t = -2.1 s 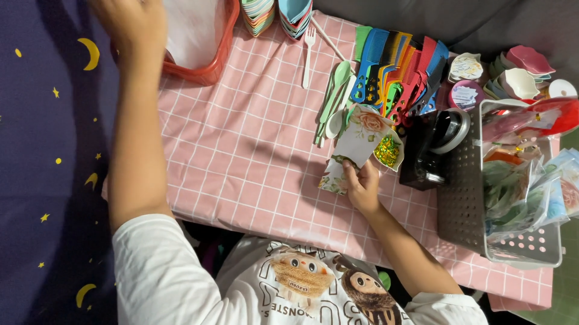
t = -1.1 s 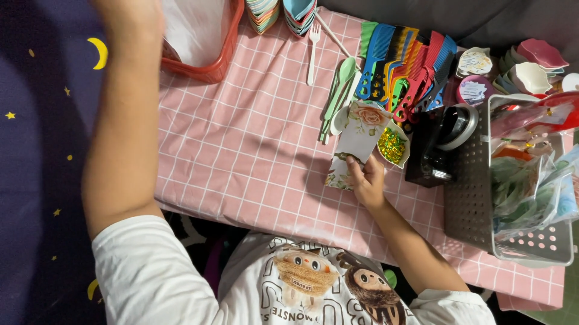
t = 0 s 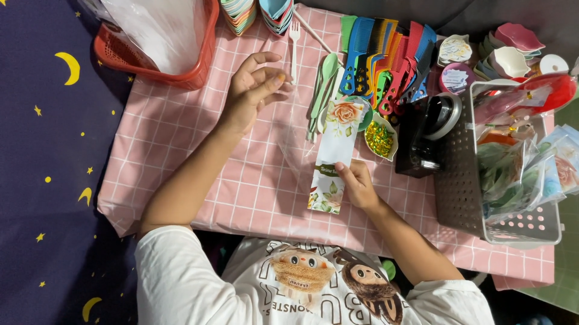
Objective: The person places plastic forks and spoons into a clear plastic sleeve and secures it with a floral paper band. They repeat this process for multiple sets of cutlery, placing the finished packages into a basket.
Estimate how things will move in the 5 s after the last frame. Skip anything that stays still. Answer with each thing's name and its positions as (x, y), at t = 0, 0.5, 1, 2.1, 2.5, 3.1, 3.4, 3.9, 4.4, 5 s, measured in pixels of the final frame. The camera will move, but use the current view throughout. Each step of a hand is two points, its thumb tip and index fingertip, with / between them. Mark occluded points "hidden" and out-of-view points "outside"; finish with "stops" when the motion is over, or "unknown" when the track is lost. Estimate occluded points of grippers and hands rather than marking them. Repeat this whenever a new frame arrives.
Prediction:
floral paper card: (336, 155) (381, 134) (360, 143) (339, 144) (327, 156) (421, 97) (402, 64) (374, 67) (372, 65) (367, 68)
clear plastic sleeve: (294, 140) (326, 140) (294, 173) (325, 111) (299, 153) (290, 156) (289, 157) (284, 160) stops
left hand: (282, 80)/(278, 63) (266, 116)/(274, 95) (290, 165)/(326, 131) (319, 131)/(321, 100) (299, 109)/(305, 85) (297, 103)/(304, 95) (295, 102)/(285, 81) (302, 107)/(295, 87) (304, 110)/(297, 89) (302, 109)/(291, 91)
right hand: (339, 164)/(344, 185) (384, 143)/(374, 157) (362, 155)/(364, 177) (338, 164)/(334, 179) (326, 173)/(326, 188) (402, 116)/(400, 111) (379, 81)/(383, 73) (340, 73)/(348, 76) (339, 78)/(346, 77) (336, 82)/(345, 75)

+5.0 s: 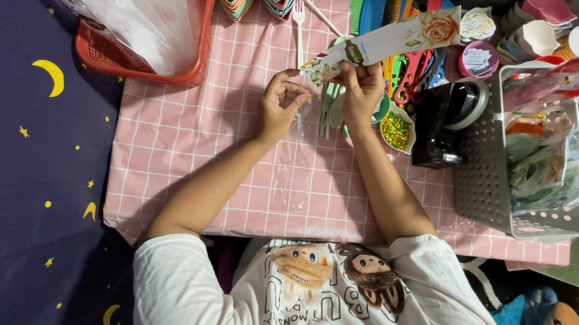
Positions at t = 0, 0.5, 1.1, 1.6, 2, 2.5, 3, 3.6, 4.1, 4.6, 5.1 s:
floral paper card: (380, 46) (367, 45) (387, 43) (378, 46) (375, 44) (370, 41) (364, 41) (339, 31) (332, 39) (325, 47) (323, 51)
left hand: (308, 96)/(296, 77) (307, 95)/(295, 73) (304, 92)/(301, 77) (310, 96)/(303, 88) (306, 92)/(295, 83) (306, 90)/(293, 75) (306, 89)/(294, 71) (310, 93)/(297, 71) (309, 93)/(296, 73) (310, 94)/(304, 81) (307, 87)/(301, 88)
right hand: (345, 64)/(354, 55) (336, 67)/(343, 61) (343, 64)/(352, 57) (337, 67)/(344, 60) (334, 68)/(344, 65) (331, 69)/(341, 65) (330, 71)/(338, 70) (328, 71)/(332, 81) (321, 70)/(321, 73) (318, 78)/(323, 69) (324, 76)/(323, 74)

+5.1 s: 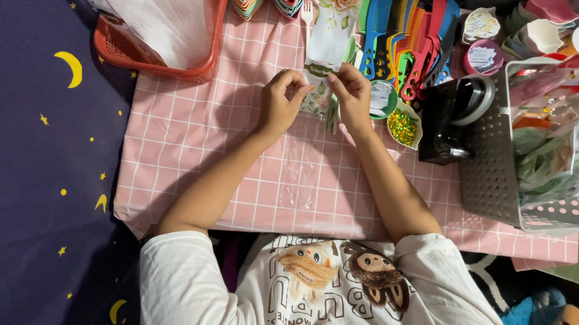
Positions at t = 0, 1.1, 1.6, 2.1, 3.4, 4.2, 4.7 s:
floral paper card: (327, 50) (322, 75) (319, 83) (325, 82) (327, 78) (318, 85) (320, 81)
clear plastic sleeve: (305, 148) (303, 148) (304, 148) (298, 149) (317, 148) (294, 147) (296, 140)
right hand: (327, 74)/(326, 73) (326, 79)/(331, 72) (329, 76)/(330, 79) (333, 77)/(334, 79) (329, 76)/(331, 69) (327, 83)/(325, 84) (340, 69)/(337, 66)

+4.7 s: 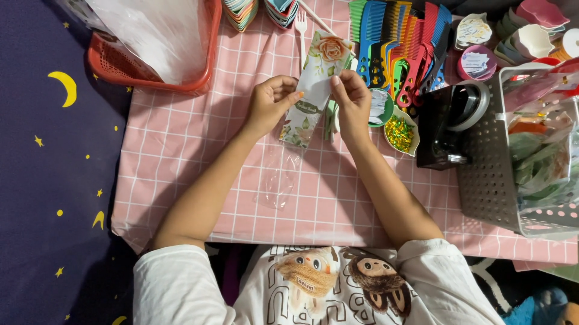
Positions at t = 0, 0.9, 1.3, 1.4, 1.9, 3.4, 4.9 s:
floral paper card: (313, 89) (310, 104) (310, 109) (306, 98) (295, 111) (302, 64) (303, 82)
clear plastic sleeve: (291, 148) (287, 150) (289, 155) (298, 150) (305, 151) (311, 113) (310, 131)
left hand: (302, 92)/(299, 85) (306, 99)/(302, 92) (307, 99)/(302, 93) (300, 94)/(296, 88) (267, 66)/(269, 59) (301, 90)/(294, 73) (304, 86)/(288, 100)
right hand: (333, 77)/(330, 74) (343, 72)/(336, 75) (344, 74)/(335, 70) (333, 77)/(327, 68) (297, 104)/(298, 100) (315, 86)/(313, 87) (313, 89)/(309, 89)

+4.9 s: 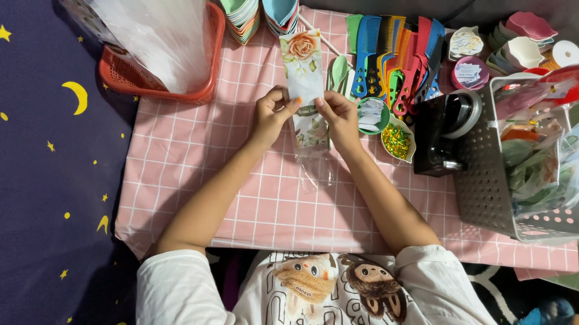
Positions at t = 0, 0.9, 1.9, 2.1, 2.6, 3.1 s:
floral paper card: (306, 90) (306, 96) (299, 121) (292, 131) (289, 139) (300, 125)
clear plastic sleeve: (312, 137) (305, 141) (288, 151) (286, 152) (284, 153) (292, 140)
left hand: (306, 94)/(291, 107) (307, 98)/(300, 99) (304, 106)/(300, 109) (304, 102)/(300, 106) (303, 99)/(301, 98) (306, 111)/(305, 92)
right hand: (315, 97)/(312, 97) (313, 97)/(315, 93) (326, 90)/(329, 77) (323, 92)/(322, 86) (310, 104)/(314, 93) (333, 88)/(335, 85)

